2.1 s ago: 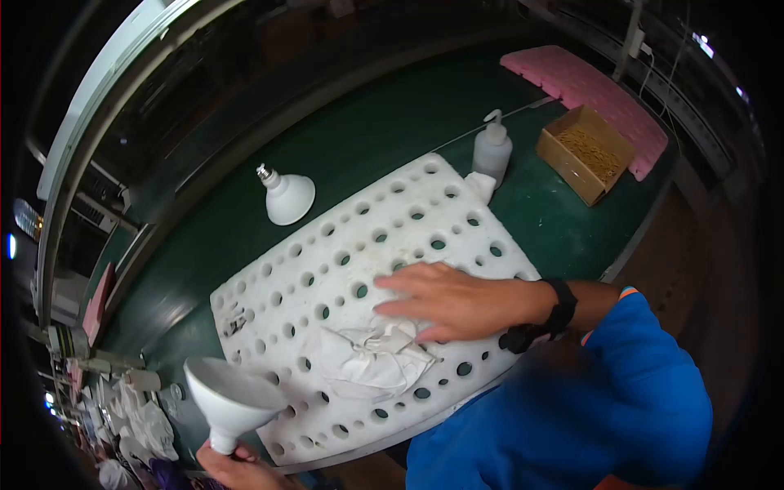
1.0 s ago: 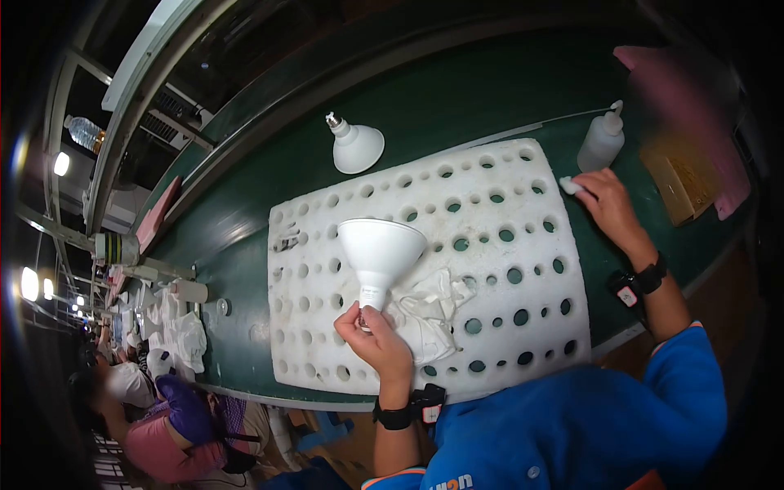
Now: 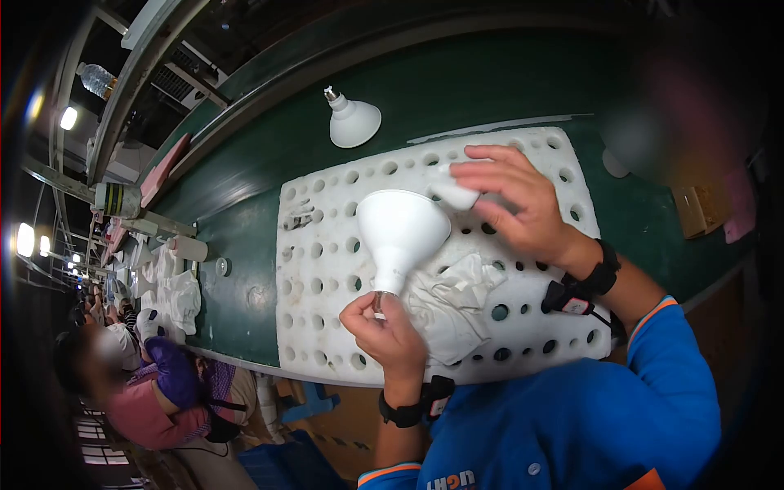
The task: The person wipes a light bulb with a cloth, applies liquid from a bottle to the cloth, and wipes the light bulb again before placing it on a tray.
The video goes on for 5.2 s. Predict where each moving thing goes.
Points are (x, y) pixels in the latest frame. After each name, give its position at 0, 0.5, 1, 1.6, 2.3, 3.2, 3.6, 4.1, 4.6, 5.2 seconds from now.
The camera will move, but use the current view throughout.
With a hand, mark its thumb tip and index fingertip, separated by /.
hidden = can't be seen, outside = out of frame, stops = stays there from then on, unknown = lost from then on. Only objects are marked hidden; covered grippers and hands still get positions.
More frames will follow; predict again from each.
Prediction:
white reflector light bulb: (399, 233) (406, 252) (406, 255) (414, 256) (396, 256) (420, 262) (408, 263) (421, 257) (414, 261) (420, 257)
small white sponge pad: (454, 187) (423, 207) (406, 223) (400, 224) (412, 254) (406, 250) (398, 247) (408, 232) (433, 266) (421, 274)
left hand: (383, 296)/(371, 293) (395, 310)/(383, 310) (362, 312)/(366, 306) (418, 316)/(394, 308) (410, 321)/(387, 317) (378, 316)/(382, 311) (420, 322)/(398, 318) (405, 320)/(385, 316) (437, 328)/(413, 325) (441, 332)/(418, 326)
right hand: (474, 211)/(461, 190) (446, 231)/(439, 228) (444, 224)/(434, 214) (432, 229)/(423, 230) (449, 260)/(439, 258) (455, 247)/(445, 238) (437, 240)/(426, 243) (451, 232)/(442, 224) (457, 279)/(447, 279) (457, 301)/(448, 305)

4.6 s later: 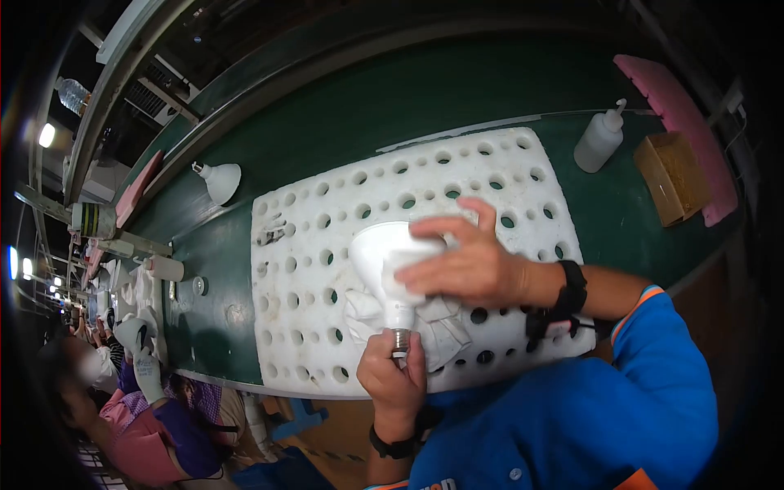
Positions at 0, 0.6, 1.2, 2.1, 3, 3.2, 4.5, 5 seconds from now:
white reflector light bulb: (388, 269) (395, 265) (392, 276) (410, 278) (437, 272) (441, 279) (373, 264) (355, 274)
small white sponge pad: (405, 272) (403, 289) (427, 243) (430, 226) (453, 184) (430, 238) (356, 298) (372, 292)
left hand: (417, 335)/(392, 333) (422, 338)/(397, 334) (414, 340)/(390, 339) (403, 340)/(375, 335) (450, 343)/(437, 338) (455, 342)/(444, 335) (348, 327)/(341, 328) (355, 317)/(353, 321)
right hand: (433, 285)/(423, 285) (435, 306)/(426, 311) (447, 265)/(436, 264) (450, 240)/(437, 231) (473, 192)/(460, 184) (457, 254)/(450, 263) (395, 317)/(391, 321) (401, 310)/(398, 316)

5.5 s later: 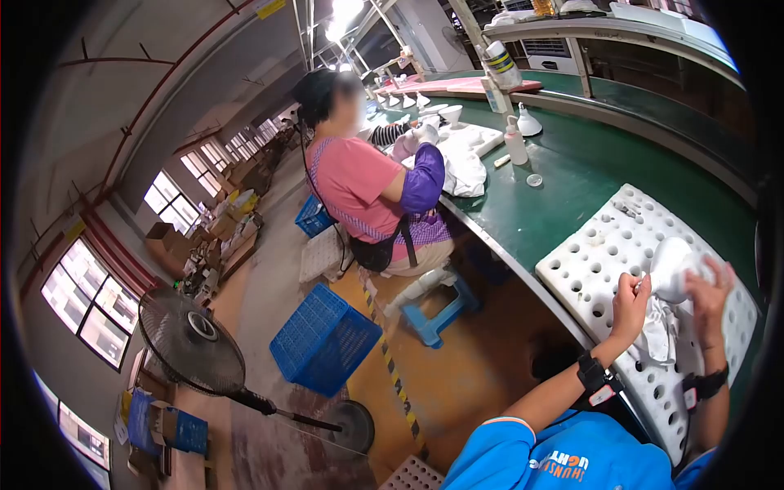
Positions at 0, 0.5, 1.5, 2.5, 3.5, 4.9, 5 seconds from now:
white reflector light bulb: (669, 267) (661, 276) (612, 245) (672, 285) (671, 298) (671, 280) (671, 283)
small white sponge pad: (695, 272) (724, 302) hidden hidden hidden hidden hidden
crumpled white cloth: (659, 331) (659, 331) (644, 319) (669, 256) (674, 283) (684, 297) (689, 297)
left hand: (646, 277)/(639, 286) (630, 282)/(626, 290) (588, 258)/(586, 277) (647, 308)/(645, 296) (654, 311)/(650, 297) (652, 322)/(652, 306) (648, 316)/(646, 300)

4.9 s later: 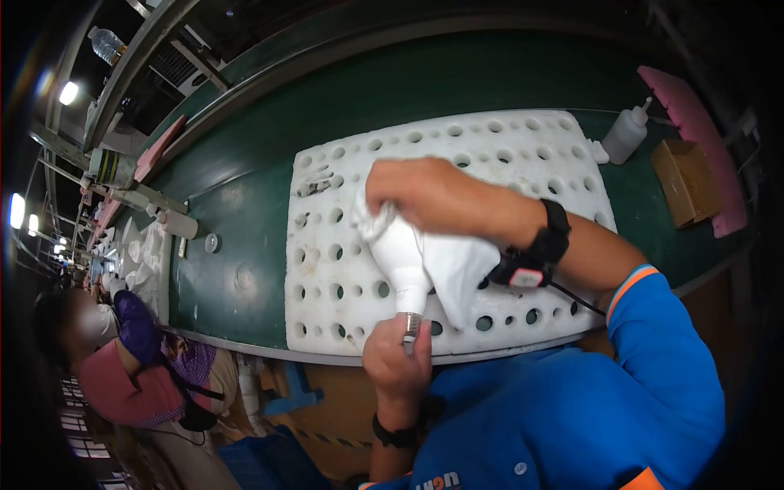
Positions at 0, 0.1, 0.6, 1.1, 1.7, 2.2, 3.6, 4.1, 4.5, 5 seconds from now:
white reflector light bulb: (402, 254) (405, 257) (402, 255) (397, 271) (422, 256) (413, 254) (437, 244) stops
crumpled white cloth: (441, 251) (450, 236) (477, 195) (436, 253) (516, 240) (465, 193) (539, 183) stops
left hand: (422, 323)/(401, 318) (410, 324)/(388, 318) (382, 319)/(366, 314) (400, 324)/(383, 316) (403, 316)/(376, 313) (390, 291)/(378, 298) (399, 300)/(390, 299) (401, 300)/(392, 299) (405, 299)/(394, 299) (408, 301)/(402, 299)
right hand: (394, 205)/(383, 209) (419, 200)/(392, 201) (485, 164)/(468, 138) (446, 193)/(426, 187) (514, 183)/(501, 167) (471, 224)/(463, 205) (456, 238)/(438, 202) (457, 241)/(437, 202) (449, 273)/(436, 199) (445, 266)/(427, 198)

